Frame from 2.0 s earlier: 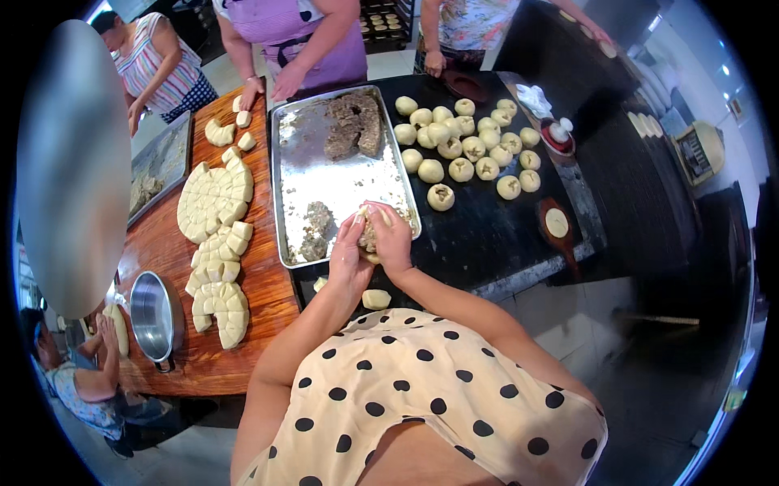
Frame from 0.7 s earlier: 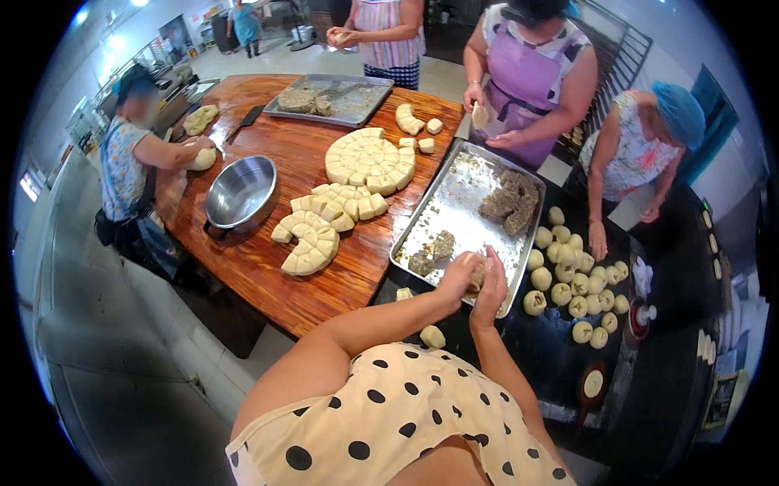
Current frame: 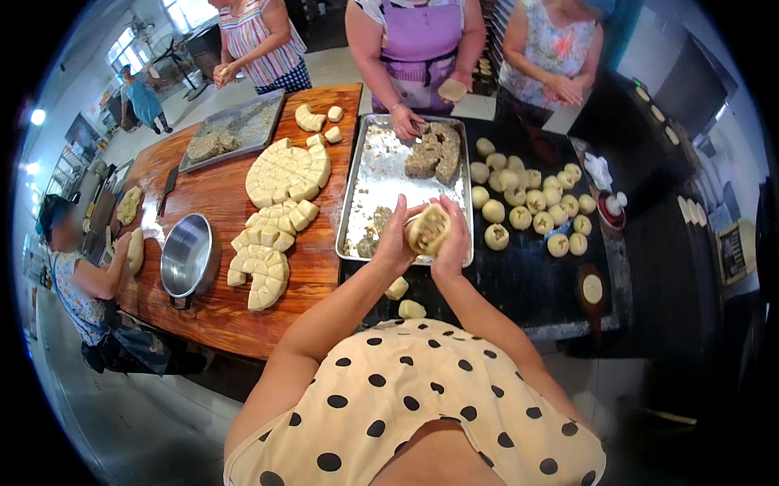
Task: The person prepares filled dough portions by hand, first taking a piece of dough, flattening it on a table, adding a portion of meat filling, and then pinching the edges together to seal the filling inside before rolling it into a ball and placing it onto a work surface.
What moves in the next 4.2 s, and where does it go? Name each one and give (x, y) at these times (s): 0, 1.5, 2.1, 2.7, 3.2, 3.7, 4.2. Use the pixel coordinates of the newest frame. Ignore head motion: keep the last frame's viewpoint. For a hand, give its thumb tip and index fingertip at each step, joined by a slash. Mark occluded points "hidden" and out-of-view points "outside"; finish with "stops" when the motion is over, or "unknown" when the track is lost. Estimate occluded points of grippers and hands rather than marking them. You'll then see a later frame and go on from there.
filled dough ball: (428, 230) (439, 227) (443, 217) (439, 225) (452, 230) (441, 218) (454, 225)
left hand: (397, 196)/(432, 208) (418, 204)/(439, 208) (453, 212)/(455, 202) (449, 219)/(446, 211) (442, 208)/(453, 209) (448, 214)/(445, 206) (436, 203)/(457, 207)
right hand: (450, 208)/(440, 198) (468, 211)/(447, 201) (468, 213)/(455, 197) (469, 213)/(453, 197) (473, 208)/(453, 207) (465, 203)/(447, 205) (429, 237)/(463, 196)

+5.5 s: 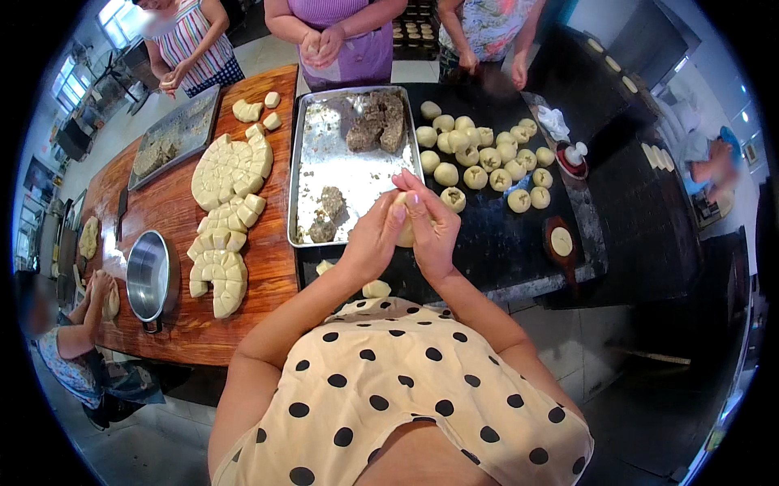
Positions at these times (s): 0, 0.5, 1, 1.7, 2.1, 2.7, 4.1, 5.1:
filled dough ball: (405, 222) (403, 220) (393, 225) (398, 257) (386, 231) (398, 240) (371, 215) (371, 232)
left hand: (403, 205)/(406, 187) (341, 171)/(386, 157) (372, 186)/(409, 183) (400, 206)/(435, 210) (376, 197)/(392, 193) (379, 186)/(417, 201) (348, 182)/(372, 186) (346, 173)/(394, 186)
right hand: (411, 196)/(402, 177) (393, 214)/(400, 201) (367, 221)/(378, 205) (397, 238)/(389, 229) (397, 218)/(387, 193) (376, 230)/(380, 216) (376, 210)/(377, 200) (355, 222)/(355, 204)

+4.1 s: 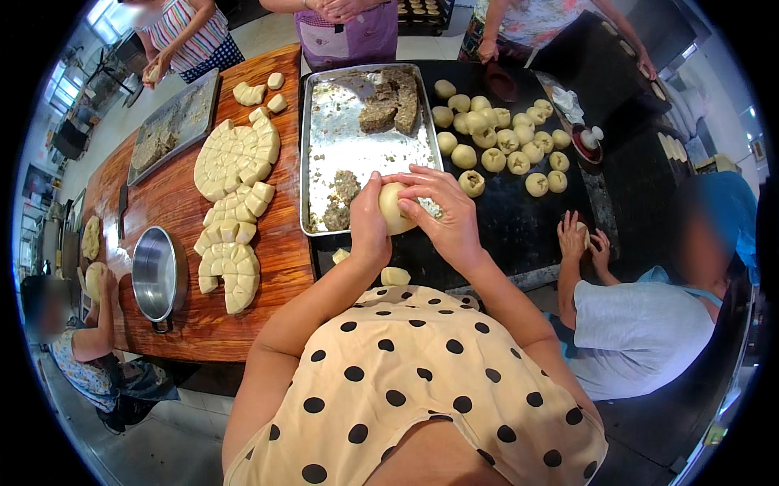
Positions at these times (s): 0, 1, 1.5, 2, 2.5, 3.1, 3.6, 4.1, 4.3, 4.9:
filled dough ball: (397, 208) (398, 227) (401, 232) (407, 237) (456, 242) (518, 190) stops
pale dough piece: (394, 277) (394, 277) (394, 277) (394, 277) (394, 277) (394, 277) (432, 260) (453, 266) (446, 265) (468, 259)
left hand: (370, 173)/(396, 177) (368, 164)/(420, 177) (400, 188)/(425, 191) (392, 198)/(415, 199) (430, 222)/(444, 233) (380, 294)/(373, 281) (414, 275)/(414, 273) (444, 275)/(449, 267) (438, 280)/(443, 270) (412, 279)/(420, 276)
right hand: (405, 205)/(405, 194) (383, 219)/(383, 200) (379, 242)/(382, 195) (393, 241)/(398, 213) (478, 219)/(462, 224) (428, 276)/(428, 253) (445, 273)/(433, 251) (462, 239)/(483, 234) (456, 240)/(480, 232) (440, 237)/(461, 221)

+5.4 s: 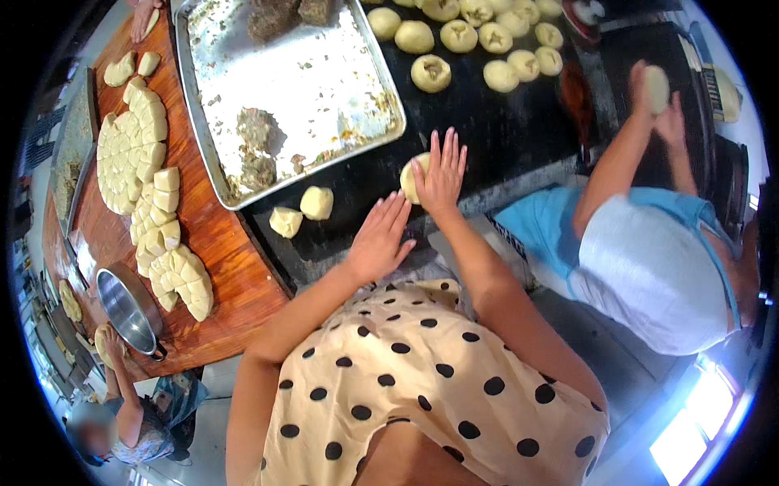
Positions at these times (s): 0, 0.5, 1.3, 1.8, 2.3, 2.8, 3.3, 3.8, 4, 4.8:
pale dough piece: (419, 179) (428, 178) (417, 183) (424, 176) (371, 229) (282, 261) (262, 240) (280, 198) (312, 191) (302, 175)
portion of meat filling: hidden hidden hidden hidden hidden (272, 130) (307, 124) (286, 183) (314, 177) (300, 167)
left hand: (409, 236)/(406, 198) (426, 217)/(420, 170) (392, 221)/(389, 192) (381, 230)/(379, 214) (345, 197)/(369, 192) (284, 256)/(286, 237) (255, 233)/(267, 218) (258, 178)/(284, 155) (282, 174)/(299, 151) (266, 154)/(287, 134)
right hand: (416, 160)/(439, 132) (459, 172)/(470, 156) (409, 130)/(435, 104) (428, 163)/(445, 143) (383, 229)/(388, 214) (262, 147)/(287, 110) (296, 141)/(305, 108) (283, 211)/(285, 136) (357, 134)/(313, 127) (307, 126)/(311, 94)

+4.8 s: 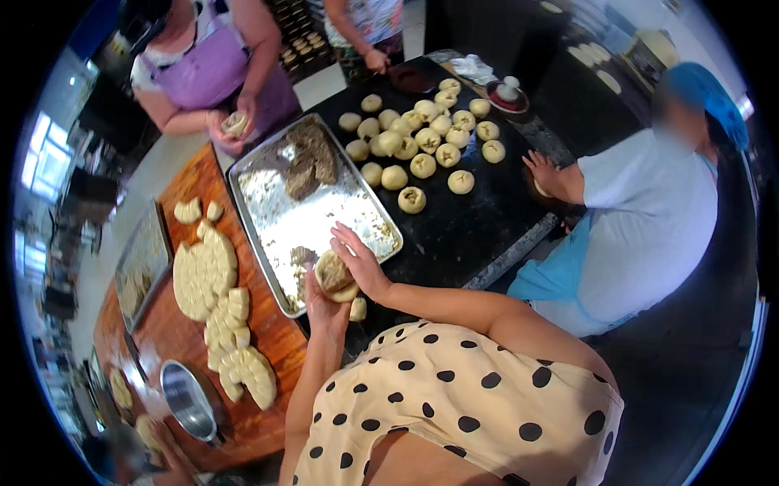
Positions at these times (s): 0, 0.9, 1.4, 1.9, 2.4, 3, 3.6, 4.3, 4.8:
pale dough piece: (337, 276) (315, 267) (327, 260) (342, 252) (339, 257) (335, 263) (345, 268) (369, 270) (370, 261)
portion of meat filling: (336, 273) hidden hidden hidden hidden hidden (348, 266) (370, 272) (368, 256)
left hand: (313, 267)/(325, 256) (289, 260)/(306, 248) (320, 266)/(336, 264) (314, 253)/(325, 246) (314, 253)/(337, 264) (307, 258)/(318, 247) (323, 255)/(333, 234) (337, 260)/(358, 239) (362, 248)/(356, 224)
right hand: (334, 245)/(334, 228) (308, 254)/(305, 240) (321, 269)/(318, 264) (318, 254)/(317, 244) (322, 257)/(318, 258) (319, 260)/(311, 247) (349, 250)/(329, 232) (377, 243)/(356, 246) (358, 290)/(366, 225)

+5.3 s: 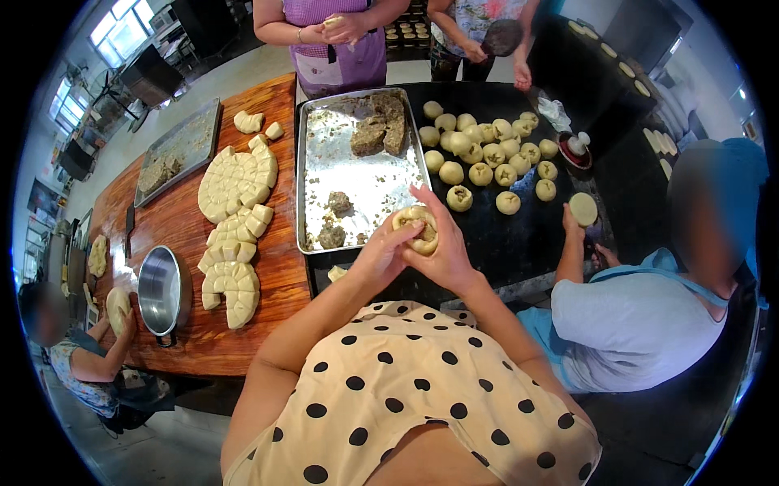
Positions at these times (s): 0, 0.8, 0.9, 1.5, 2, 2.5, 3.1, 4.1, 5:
pale dough piece: (415, 230) (424, 232) (425, 232) (424, 234) (409, 253) (403, 239) (410, 246) (424, 237) (439, 253)
left hand: (417, 224)/(423, 208) (420, 212)/(427, 197) (414, 209)/(428, 197) (388, 202)/(422, 198) (404, 202)/(432, 207) (388, 204)/(415, 200) (393, 204)/(433, 200) (426, 200)/(460, 212) (438, 211)/(457, 227)
right hand: (397, 251)/(425, 188) (426, 222)/(426, 188) (418, 231)/(432, 179) (402, 229)/(412, 218) (384, 259)/(398, 237) (374, 252)/(400, 228) (384, 249)/(405, 230) (424, 228)/(426, 200) (426, 248)/(434, 223)

